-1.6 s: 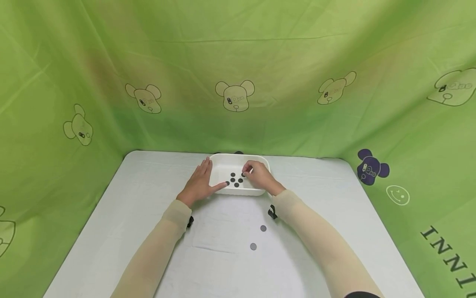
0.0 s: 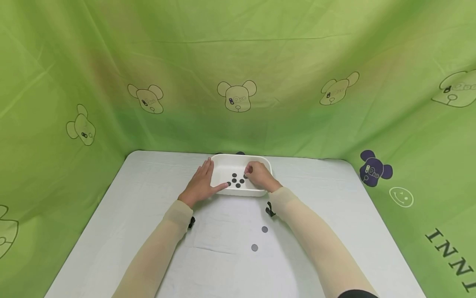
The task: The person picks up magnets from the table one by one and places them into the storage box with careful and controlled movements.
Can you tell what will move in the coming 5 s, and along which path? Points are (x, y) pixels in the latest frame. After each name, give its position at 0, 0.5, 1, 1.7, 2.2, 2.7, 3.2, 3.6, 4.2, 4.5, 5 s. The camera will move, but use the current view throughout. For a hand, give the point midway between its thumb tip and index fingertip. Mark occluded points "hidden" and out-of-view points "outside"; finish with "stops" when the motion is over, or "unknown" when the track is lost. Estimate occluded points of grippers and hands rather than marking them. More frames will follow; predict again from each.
right hand: (259, 174) (259, 174) (261, 169) (267, 169) (272, 183) (274, 206) (277, 224) (279, 227) stops

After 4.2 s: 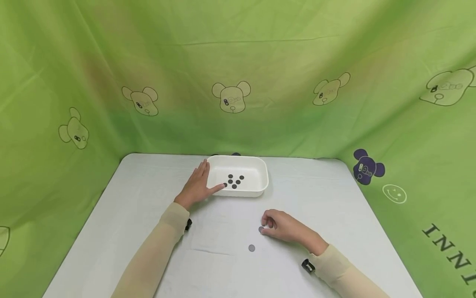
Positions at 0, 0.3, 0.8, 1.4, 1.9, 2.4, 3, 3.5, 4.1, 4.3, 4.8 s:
small dark round magnet: (261, 229) (261, 230) (261, 229) (259, 232) (257, 227) (252, 215) (250, 198) (249, 192) (247, 185) stops
right hand: (275, 229) (275, 229) (275, 229) (273, 232) (271, 227) (266, 215) (264, 199) (263, 192) (262, 185) stops

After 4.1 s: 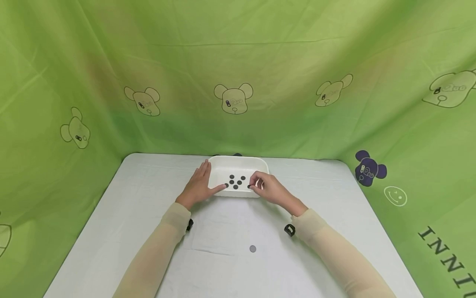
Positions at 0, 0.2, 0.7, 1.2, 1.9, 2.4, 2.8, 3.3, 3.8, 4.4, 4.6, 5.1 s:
right hand: (263, 187) (263, 185) (262, 184) (260, 183) (258, 182) (259, 185) (259, 185) (259, 184) (258, 181) (260, 178) (262, 184) (262, 204)

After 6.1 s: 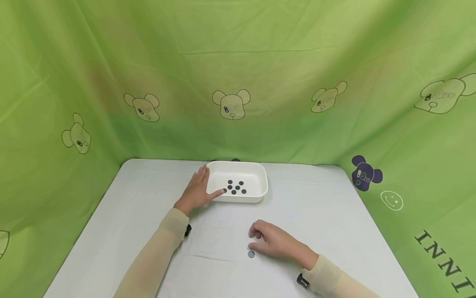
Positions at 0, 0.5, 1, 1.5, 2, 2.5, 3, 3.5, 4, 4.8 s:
small dark round magnet: (251, 254) (251, 254) (251, 254) (251, 253) (250, 255) (249, 249) (251, 230) (253, 209) (250, 195) (249, 186)
right hand: (262, 242) (261, 245) (262, 253) (262, 254) (262, 255) (263, 247) (265, 230) (266, 208) (264, 195) (262, 185)

